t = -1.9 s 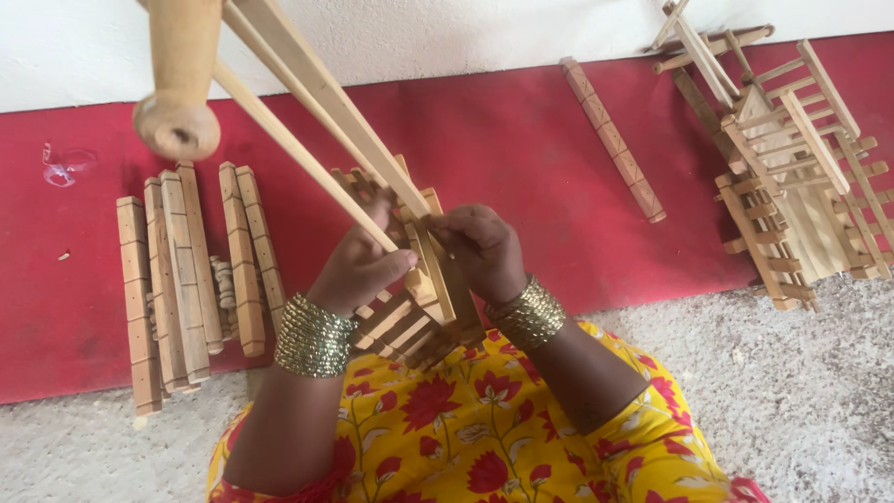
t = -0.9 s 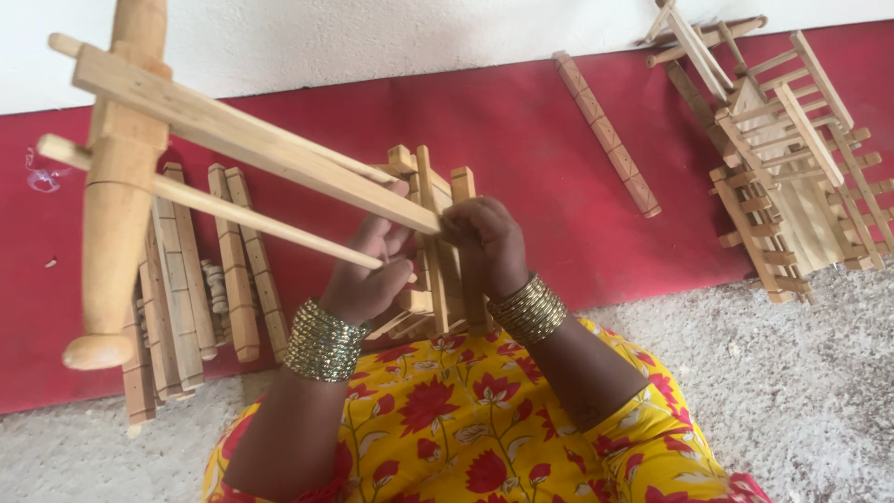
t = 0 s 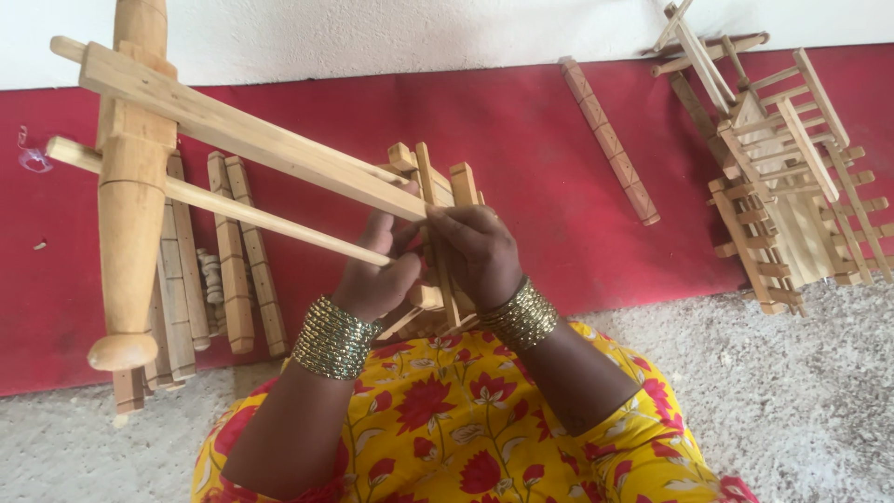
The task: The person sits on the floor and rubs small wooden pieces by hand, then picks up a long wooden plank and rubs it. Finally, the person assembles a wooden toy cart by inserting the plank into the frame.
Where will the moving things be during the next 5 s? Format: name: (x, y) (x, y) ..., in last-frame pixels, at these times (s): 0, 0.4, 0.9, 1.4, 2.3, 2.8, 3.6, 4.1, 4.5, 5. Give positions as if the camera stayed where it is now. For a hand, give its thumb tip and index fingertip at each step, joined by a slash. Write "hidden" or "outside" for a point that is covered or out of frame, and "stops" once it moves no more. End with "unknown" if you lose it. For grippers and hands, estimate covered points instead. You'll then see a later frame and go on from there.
wooden toy cart with long shafts and yoke: (405, 207) (411, 203) (417, 202) (416, 206) (420, 184) (445, 179) (413, 176) (392, 181) (416, 214) (417, 218)
left hand: (410, 259)/(411, 188) (393, 243)/(388, 169) (403, 246)/(394, 173) (412, 253)/(398, 174) (421, 233)/(419, 171) (449, 218)/(450, 180) (423, 230)/(416, 158) (398, 242)/(395, 187) (388, 246)/(376, 174) (385, 249)/(373, 181)
right hand: (431, 235)/(429, 210) (459, 225)/(458, 211) (482, 226)/(481, 217) (466, 229)/(463, 214) (454, 211)/(453, 195) (297, 119)/(256, 48) (437, 203)/(429, 180) (387, 208)/(376, 174) (483, 226)/(477, 217) (476, 214)/(469, 208)

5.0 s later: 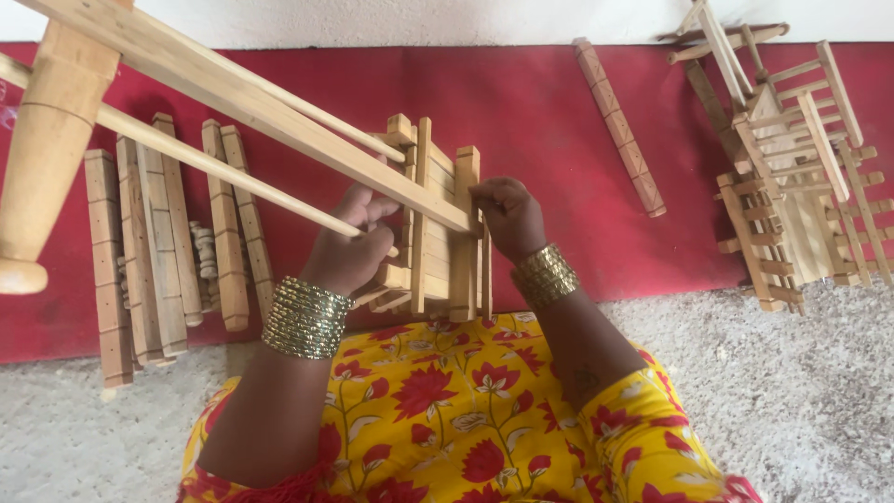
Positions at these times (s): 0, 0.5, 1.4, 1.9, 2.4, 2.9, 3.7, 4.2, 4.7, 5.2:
wooden toy cart with long shafts and yoke: (419, 200) (418, 198) (432, 192) (437, 192) (424, 191) (410, 177) (387, 158) (405, 137) stops
left hand: (386, 230)/(376, 160) (389, 229)/(384, 159) (412, 231)/(417, 182) (414, 231)/(418, 181) (395, 225)/(399, 177) (370, 199)/(389, 176) (360, 176)/(330, 141) (417, 201)/(357, 158) (425, 208)/(367, 162) (428, 210)/(372, 163)
right hand: (479, 199)/(472, 192) (480, 188)/(480, 182) (470, 168)/(478, 164) (480, 180)/(483, 174) (495, 207)/(496, 201) (470, 231)/(469, 230) (451, 218)/(445, 220) (468, 192)/(467, 192) (463, 183)/(463, 179) (457, 189)/(458, 189)

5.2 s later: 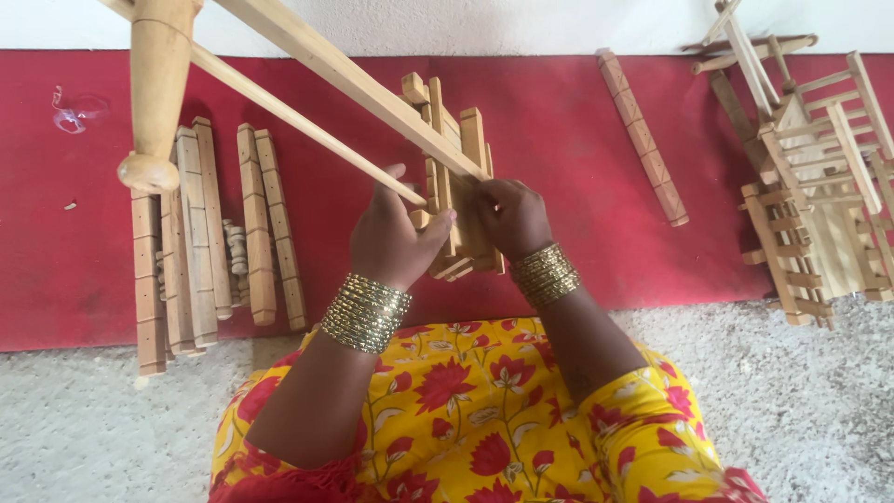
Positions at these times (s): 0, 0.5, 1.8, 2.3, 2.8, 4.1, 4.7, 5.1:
wooden toy cart with long shafts and yoke: (434, 145) (441, 146) (427, 153) (430, 149) (434, 151) (393, 160) (386, 174) (407, 177)
left hand: (449, 215)/(396, 167) (453, 215)/(400, 167) (406, 214)/(382, 174) (414, 213)/(390, 171) (416, 213)/(393, 171) (375, 209)/(353, 181) (346, 213)/(337, 188) (365, 216)/(359, 186)
right hand: (478, 195)/(479, 195) (473, 199)/(476, 202) (449, 232)/(444, 226) (466, 201)/(463, 199) (467, 201)/(470, 206) (466, 230)/(463, 234) (481, 213)/(482, 213) (488, 219)/(481, 220)

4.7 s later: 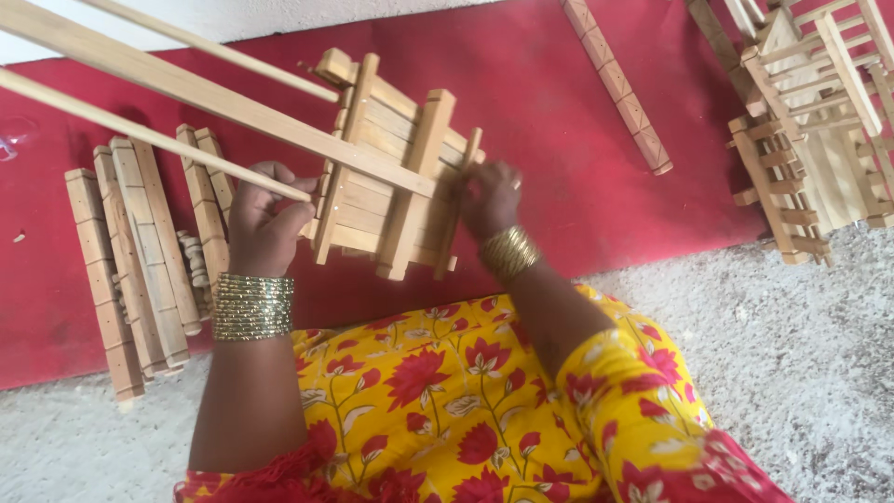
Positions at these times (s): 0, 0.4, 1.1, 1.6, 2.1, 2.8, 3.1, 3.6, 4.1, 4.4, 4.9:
wooden toy cart with long shafts and yoke: (349, 155) (371, 155) (397, 155) (445, 152) (425, 151) (452, 159) (437, 154) (441, 149) (445, 138) (460, 137) (458, 136)
left hand: (309, 204)/(295, 178) (329, 205)/(317, 173) (348, 200)/(337, 171) (402, 212)/(398, 185) (380, 207)/(373, 173) (409, 224)/(408, 200) (395, 215)/(396, 195) (400, 214)/(396, 188) (408, 207)/(403, 191) (415, 202)/(412, 178) (411, 201)/(404, 168)
right hand: (459, 182)/(460, 182) (466, 188)/(459, 190) (475, 183)/(469, 184) (518, 130)/(521, 135) (476, 159)/(480, 153) (530, 114)/(537, 112) (505, 141)/(505, 138) (499, 138)/(501, 129) (489, 145)/(492, 141) (501, 144)/(506, 145) (506, 140)/(507, 133)

